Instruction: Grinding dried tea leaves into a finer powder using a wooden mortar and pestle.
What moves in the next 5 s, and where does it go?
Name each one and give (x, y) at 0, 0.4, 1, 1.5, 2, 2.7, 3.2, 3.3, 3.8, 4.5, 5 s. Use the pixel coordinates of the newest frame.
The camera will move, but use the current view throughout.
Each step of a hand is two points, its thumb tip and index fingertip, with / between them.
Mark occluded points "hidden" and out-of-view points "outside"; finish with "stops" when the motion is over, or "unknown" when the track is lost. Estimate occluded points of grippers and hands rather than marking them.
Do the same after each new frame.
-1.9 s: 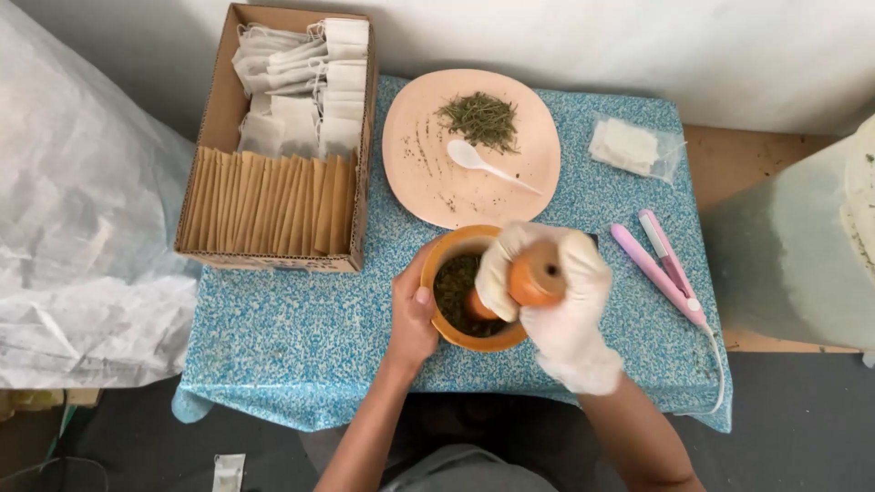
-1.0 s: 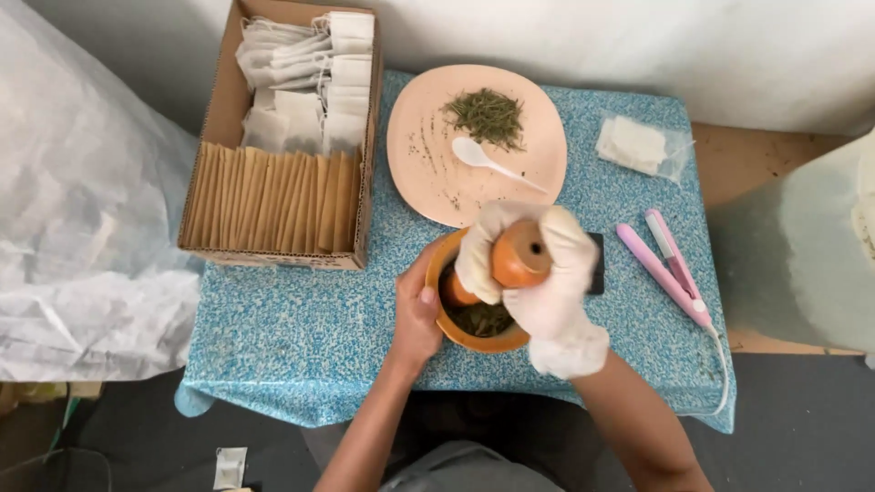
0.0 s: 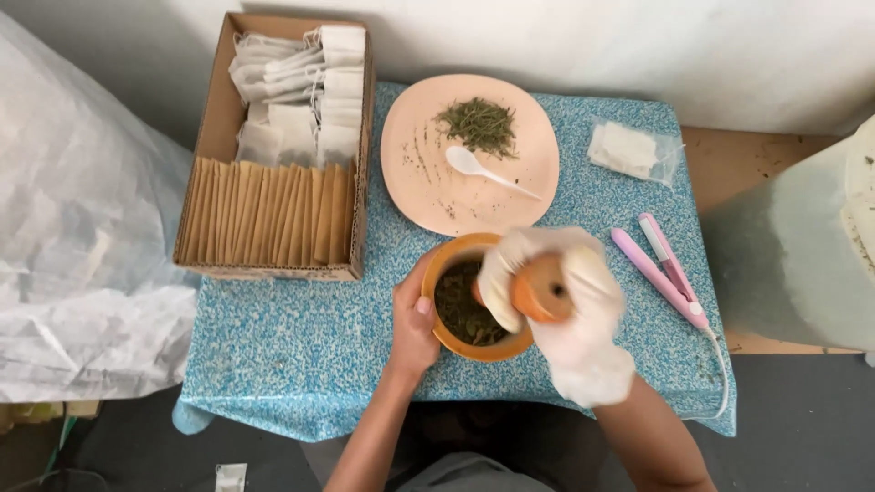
orange wooden pestle: (522, 288) (518, 286) (548, 301) (512, 287) (516, 257) (539, 301) (519, 294) (491, 280) (522, 271) (530, 291) (564, 307)
right hand: (579, 236)/(510, 295) (603, 242)/(525, 311) (607, 225)/(524, 310) (593, 229)/(499, 275) (577, 211)/(500, 254) (591, 231)/(524, 303) (575, 225)/(490, 291) (544, 219)/(488, 277) (592, 219)/(505, 269) (575, 227)/(507, 291) (641, 251)/(549, 307)

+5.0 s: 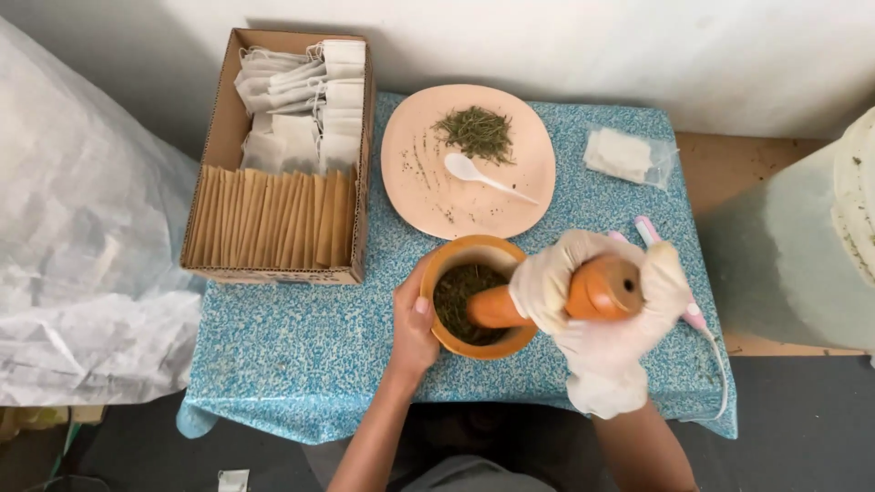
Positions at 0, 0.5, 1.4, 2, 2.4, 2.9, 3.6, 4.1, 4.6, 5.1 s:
orange wooden pestle: (561, 297) (546, 286) (523, 269) (534, 291) (549, 298) (554, 319) (543, 307) (518, 308) (535, 268) (539, 278)
right hand: (635, 242)/(547, 298) (651, 236)/(541, 290) (601, 208)/(506, 254) (641, 267)/(542, 302) (598, 248)/(507, 285) (608, 277)/(518, 328) (612, 252)/(513, 303) (644, 279)/(506, 312) (620, 232)/(542, 295) (628, 247)/(524, 273)

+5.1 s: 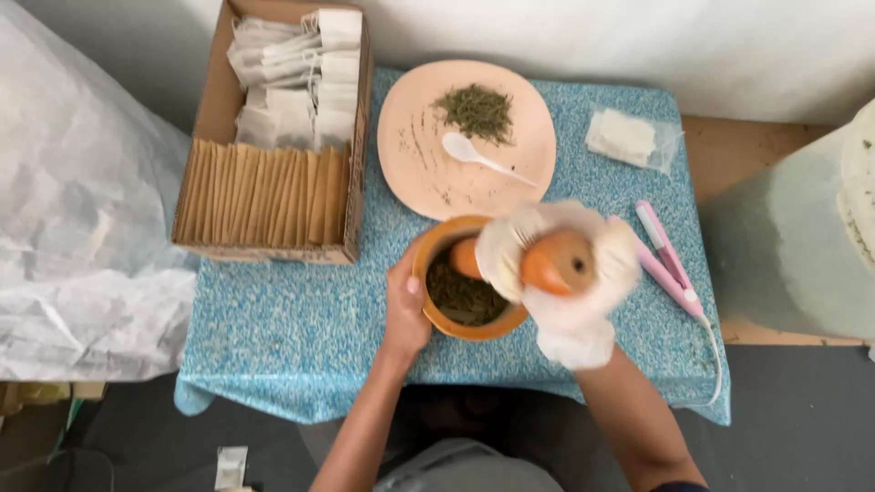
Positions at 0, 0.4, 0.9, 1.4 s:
orange wooden pestle: (525, 261) (480, 285) (546, 286) (541, 292)
right hand: (615, 229)/(511, 257) (605, 253)/(507, 334) (628, 248)/(532, 306) (631, 242)/(537, 306)

